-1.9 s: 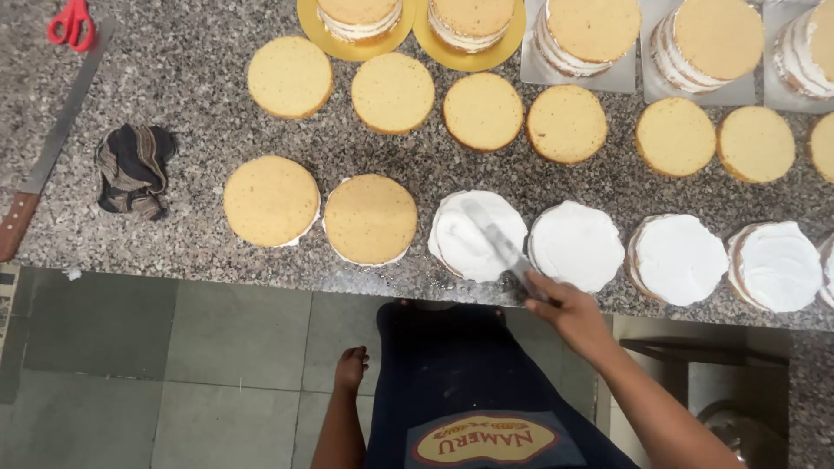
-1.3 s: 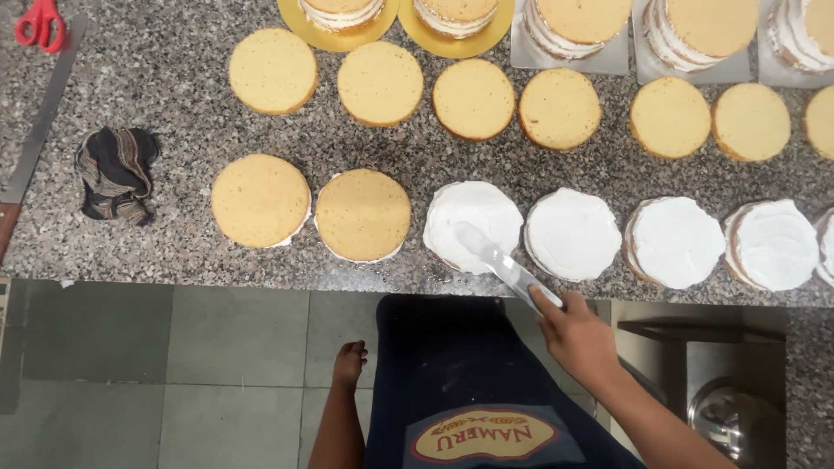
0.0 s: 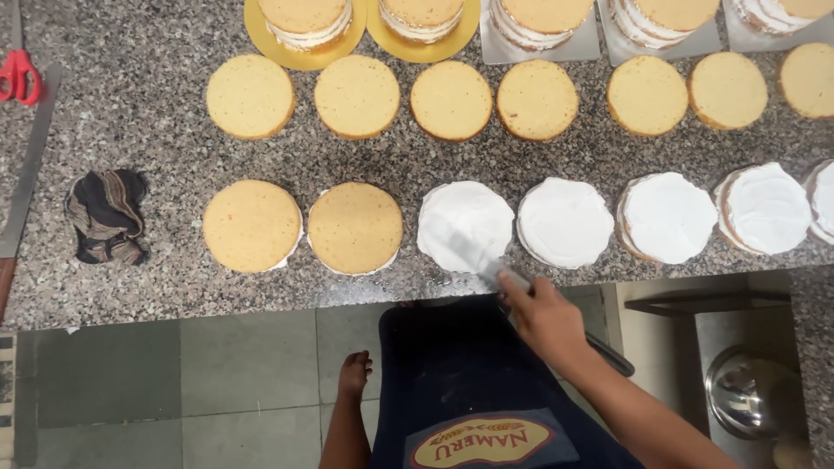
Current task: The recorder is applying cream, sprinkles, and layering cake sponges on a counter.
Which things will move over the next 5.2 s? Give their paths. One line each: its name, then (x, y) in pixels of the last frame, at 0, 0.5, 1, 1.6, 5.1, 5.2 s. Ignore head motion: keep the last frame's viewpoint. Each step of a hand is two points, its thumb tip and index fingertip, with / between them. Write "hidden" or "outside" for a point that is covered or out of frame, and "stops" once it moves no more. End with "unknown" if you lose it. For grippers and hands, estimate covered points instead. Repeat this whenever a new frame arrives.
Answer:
metal icing spatula with black handle: (524, 288) (518, 257) (541, 295) (530, 335) outside outside
left hand: (366, 351)/(366, 353) (362, 348)/(362, 352) (354, 334)/(354, 336) (360, 324)/(358, 327) (527, 361)/(511, 354) (528, 360)/(514, 352)
right hand: (513, 302)/(503, 275) (514, 280)/(514, 248) (537, 327)/(545, 293) (524, 365)/(525, 323) outside outside

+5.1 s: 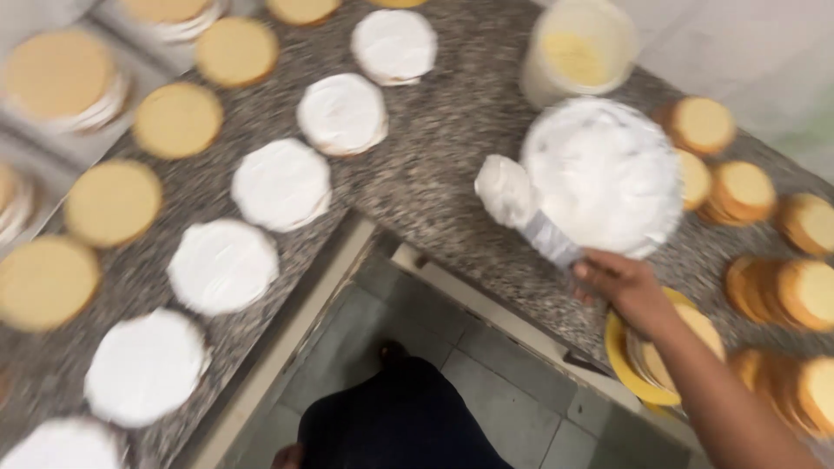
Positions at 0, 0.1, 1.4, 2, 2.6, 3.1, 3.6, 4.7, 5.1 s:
metal icing spatula with black handle: (571, 258) (497, 288) outside (209, 434) outside outside outside outside outside
left hand: (304, 443)/(302, 444) (302, 443)/(300, 441) outside outside outside outside outside outside outside
right hand: (580, 270)/(569, 260) (510, 300)/(500, 291) outside outside/(216, 422) outside outside outside outside outside

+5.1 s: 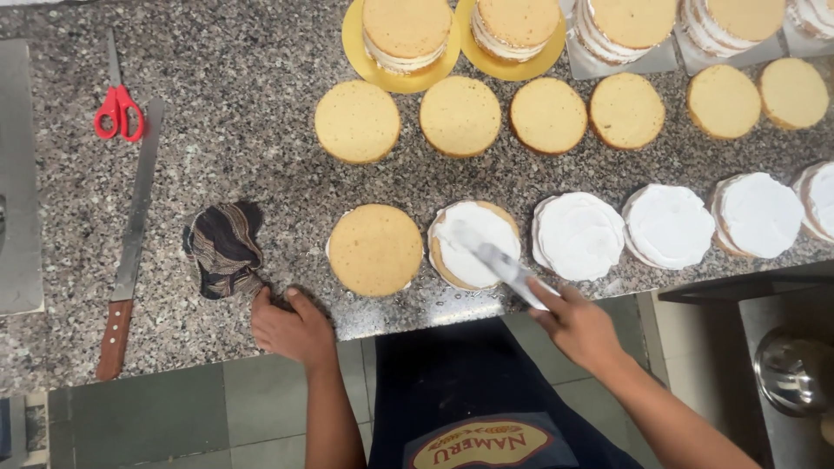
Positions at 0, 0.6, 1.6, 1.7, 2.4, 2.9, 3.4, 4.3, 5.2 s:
metal icing spatula with black handle: (532, 289) (535, 286) (551, 312) (547, 326) (530, 341) (543, 316) (538, 294) (520, 323) (538, 315)
right hand: (533, 314)/(530, 279) (533, 312)/(528, 277) (551, 343)/(557, 308) (549, 353)/(548, 320) (527, 367)/(526, 333) (538, 343)/(540, 308) (535, 324)/(541, 290) (520, 348)/(511, 314) (535, 332)/(533, 302)

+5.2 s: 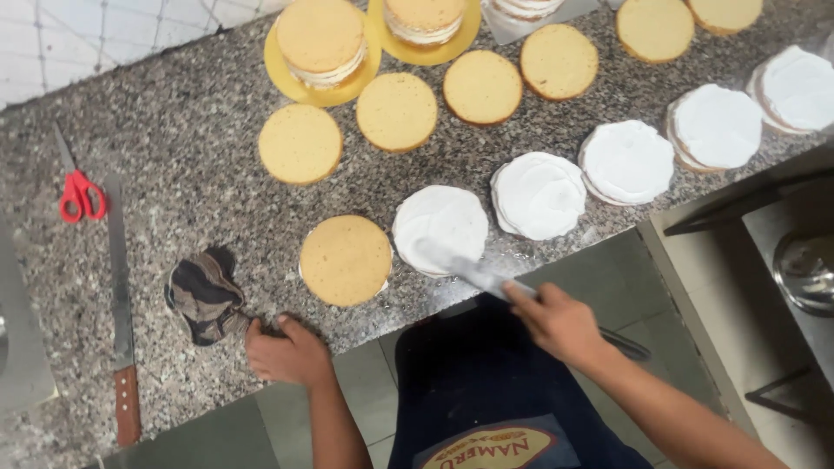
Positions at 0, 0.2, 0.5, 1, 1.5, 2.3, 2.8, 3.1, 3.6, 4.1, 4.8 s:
metal icing spatula with black handle: (519, 292) (522, 263) (633, 306) outside outside outside outside outside outside (821, 304) (456, 335)
right hand: (520, 310)/(511, 281) (518, 287)/(517, 250) (650, 324)/(617, 289) outside outside outside outside outside outside outside/(816, 306) (486, 360)/(462, 326)

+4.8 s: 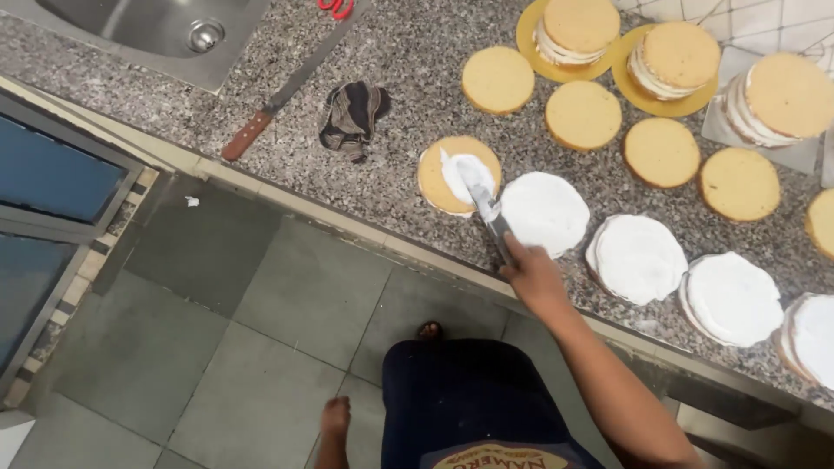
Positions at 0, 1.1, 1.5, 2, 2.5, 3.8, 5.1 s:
metal icing spatula with black handle: (503, 234) (478, 237) (482, 223) (461, 220) (462, 226) (454, 207) (454, 232)
left hand: (348, 396)/(347, 401) (369, 91)/(366, 73) (382, 107)/(381, 94) (384, 104)/(384, 91) (387, 106)/(387, 94) stops
right hand: (506, 269)/(512, 232) (458, 238)/(477, 225) (456, 235)/(473, 211) (443, 226)/(466, 217) (445, 233)/(463, 212) (438, 219)/(462, 204) (434, 236)/(456, 222)

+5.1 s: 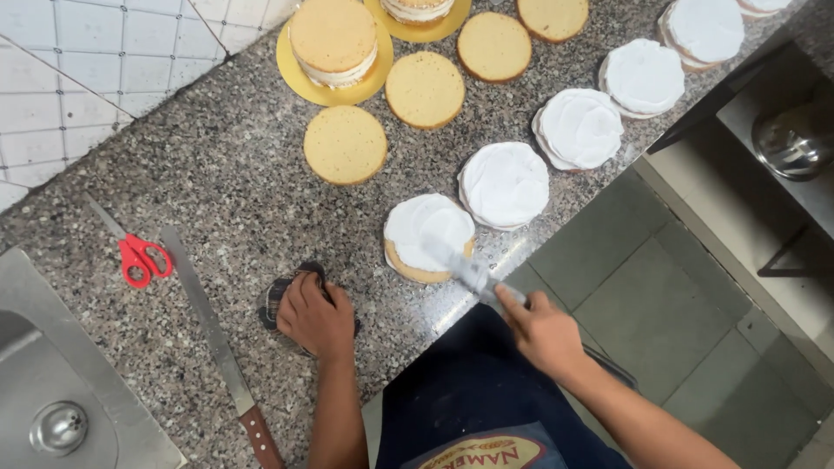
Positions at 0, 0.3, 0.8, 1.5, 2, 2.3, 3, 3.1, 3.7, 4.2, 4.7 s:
metal icing spatula with black handle: (511, 298) (524, 283) (519, 322) (519, 316) (518, 293) (507, 300) (478, 272) (476, 284) (493, 298) (516, 299) (562, 233)
left hand: (326, 286)/(313, 279) (327, 285)/(313, 278) (325, 289)/(312, 281) (327, 292)/(313, 282) (330, 295)/(316, 285) (329, 294)/(315, 284) (331, 293)/(317, 284) (330, 293)/(317, 285) (327, 292)/(315, 286) (323, 290)/(305, 286) (347, 312)/(323, 306)
right hand: (507, 322)/(499, 289) (528, 313)/(526, 281) (515, 339)/(506, 311) (514, 340)/(503, 304) (513, 319)/(509, 285) (503, 322)/(491, 287) (484, 300)/(480, 266) (482, 305)/(474, 272) (500, 317)/(494, 285) (523, 318)/(518, 281) (558, 260)/(565, 227)

